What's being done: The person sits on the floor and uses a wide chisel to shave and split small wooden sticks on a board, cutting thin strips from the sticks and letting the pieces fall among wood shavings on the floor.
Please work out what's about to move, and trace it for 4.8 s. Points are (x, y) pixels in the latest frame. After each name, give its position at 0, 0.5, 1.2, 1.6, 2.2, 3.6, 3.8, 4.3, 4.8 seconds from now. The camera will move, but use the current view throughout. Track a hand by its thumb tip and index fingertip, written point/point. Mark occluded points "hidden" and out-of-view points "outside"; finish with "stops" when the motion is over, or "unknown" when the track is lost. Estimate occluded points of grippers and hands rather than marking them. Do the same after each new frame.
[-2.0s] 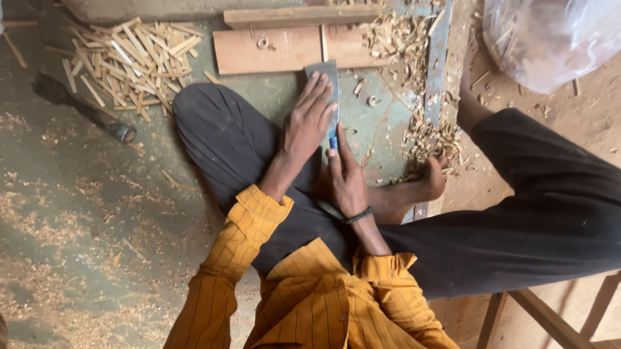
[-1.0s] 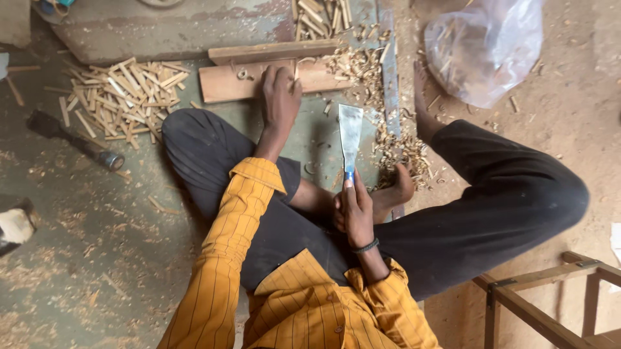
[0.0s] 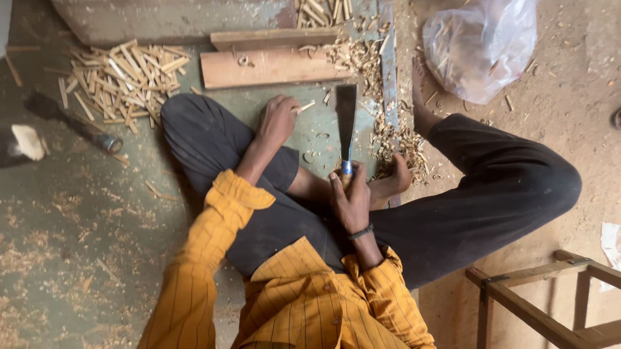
wide chisel with blue collar: (346, 155) (322, 150) (323, 149) (316, 152) (324, 149) (472, 149) (515, 162) outside (610, 156)
small thin wooden stick: (303, 108) (297, 107) (297, 107) (295, 109) (297, 110) hidden (282, 134) (184, 107) hidden
left hand: (295, 106)/(296, 106) (292, 105)/(287, 111) (292, 107)/(285, 107) (289, 105)/(285, 102) (292, 110)/(285, 112) (318, 134)/(325, 121) (282, 120)/(289, 107) (181, 106)/(174, 97) unknown
right hand: (334, 172)/(346, 166) (318, 161)/(328, 146) (318, 162)/(327, 148) (317, 163)/(326, 149) (321, 164)/(330, 152) (449, 175)/(427, 153) (501, 187)/(469, 174) (620, 193)/(590, 183) (590, 177)/(571, 172)

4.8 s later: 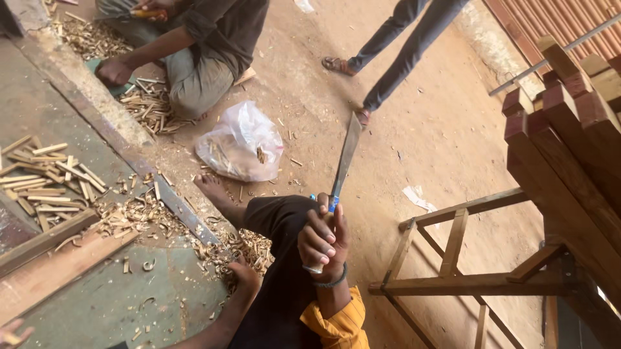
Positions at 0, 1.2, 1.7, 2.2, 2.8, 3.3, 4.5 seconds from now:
wide chisel with blue collar: (337, 189) (321, 196) hidden hidden hidden hidden (281, 189)
right hand: (340, 207)/(328, 212) (344, 217)/(326, 226) (246, 227)/(232, 234) (180, 188)/(167, 194) (194, 159)/(181, 161) (196, 156)/(182, 155) (296, 216)/(274, 201)

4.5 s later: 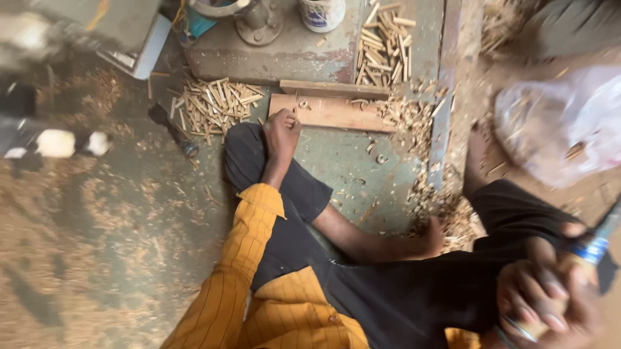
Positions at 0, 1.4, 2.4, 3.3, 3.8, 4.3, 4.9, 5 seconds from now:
wide chisel with blue collar: (604, 231) (593, 230) (387, 192) (340, 176) (347, 163) (366, 198) (343, 181) (340, 178)
left hand: (298, 122)/(295, 117) (376, 120)/(375, 118) (335, 140)/(335, 126) (350, 165)/(348, 141) (353, 156)/(361, 141) (354, 115)/(347, 112) (346, 146)/(345, 135) (347, 161)/(347, 146)
right hand: (583, 274)/(571, 232) (553, 268)/(552, 240) (384, 213)/(374, 206) (341, 184)/(335, 187) (350, 176)/(335, 188) (366, 209)/(349, 220) (343, 190)/(335, 205) (340, 186)/(332, 203)

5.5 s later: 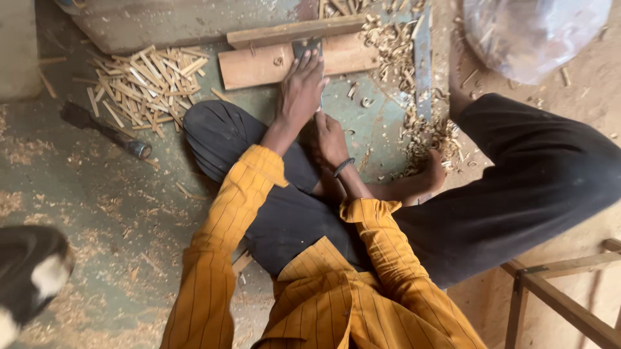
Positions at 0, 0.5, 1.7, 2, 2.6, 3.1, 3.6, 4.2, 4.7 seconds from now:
wide chisel with blue collar: (316, 102) (363, 156) (480, 136) (469, 135) (453, 128) (473, 130) (464, 133) (467, 125) (462, 131)
small thin wooden stick: hidden hidden hidden outside (285, 38) (256, 49) (263, 47) hidden hidden
left hand: (325, 83)/(322, 61) (316, 55)/(308, 41) outside outside (292, 53)/(284, 23) (266, 60)/(256, 53) (278, 62)/(271, 61) (376, 63)/(372, 53) (329, 59)/(315, 26)
right hand: (321, 107)/(315, 126) (367, 168)/(353, 187) (471, 162)/(454, 169) (459, 158)/(447, 167) (445, 149)/(428, 160) (470, 153)/(449, 158) (463, 155)/(443, 162) (463, 152)/(444, 160) (455, 155)/(441, 159)

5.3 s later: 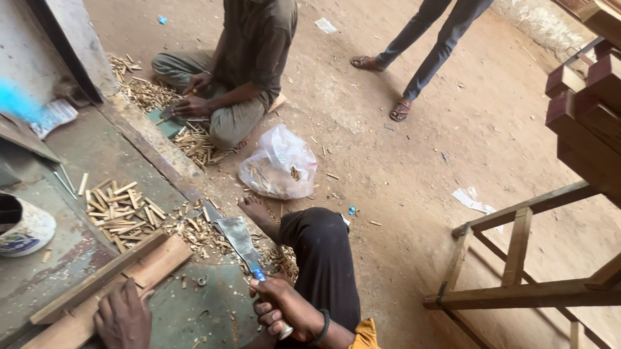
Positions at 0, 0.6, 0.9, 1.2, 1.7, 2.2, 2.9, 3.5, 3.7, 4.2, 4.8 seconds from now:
wide chisel with blue collar: (252, 264) (258, 262) (255, 256) (253, 261) (263, 216) (234, 291) (237, 294) (171, 336) (165, 335) (148, 319) (161, 335)
left hand: (147, 296)/(130, 281) (149, 290)/(131, 283) (155, 296)/(129, 280) (158, 296)/(127, 277) (148, 297)/(128, 279) (143, 292)/(130, 285) (138, 296)/(122, 285) (146, 314)/(136, 303) (152, 310)/(137, 297) (133, 296)/(122, 282) (146, 306)/(137, 296)
right hand: (254, 285)/(257, 295) (256, 281)/(260, 292) (256, 276)/(257, 288) (256, 280)/(253, 292) (261, 249)/(259, 250) (231, 318)/(235, 312) (233, 324)/(234, 316) outside/(179, 348) (172, 347)/(173, 346) (156, 332)/(156, 334) (167, 344)/(173, 343)

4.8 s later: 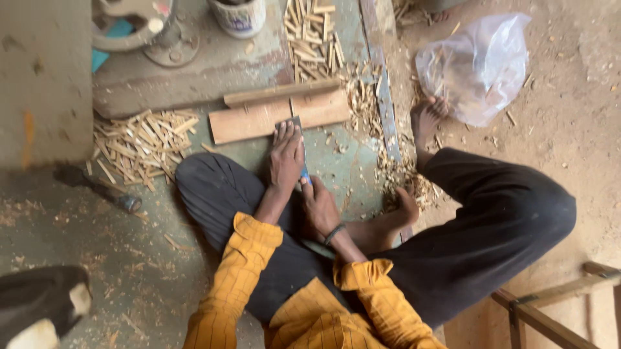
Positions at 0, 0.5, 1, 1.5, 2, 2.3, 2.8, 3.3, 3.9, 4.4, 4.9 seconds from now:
wide chisel with blue collar: (302, 168) (306, 154) (360, 191) (346, 188) (344, 190) (337, 187) (336, 190) (333, 194) (329, 190) (303, 178) (296, 155)
small thin wooden stick: (291, 108) hidden hidden hidden (277, 115) (276, 120) (279, 108) (283, 109) (284, 114) (284, 114) hidden
left hand: (300, 138)/(297, 125) (297, 120)/(298, 108) (294, 116)/(299, 110) (284, 115)/(283, 105) (276, 114)/(271, 112) (275, 123)/(271, 125) (287, 118)/(283, 108) (288, 127)/(287, 111) (283, 132)/(279, 114) (299, 157)/(291, 138) (292, 130)/(285, 110)
right hand: (305, 178)/(305, 179) (310, 162)/(300, 174) (361, 204)/(343, 210) (349, 203)/(333, 210) (346, 204)/(331, 212) (340, 200)/(326, 208) (337, 203)/(324, 212) (334, 205)/(323, 214) (328, 210)/(327, 198) (306, 195)/(311, 169) (299, 165)/(305, 147)

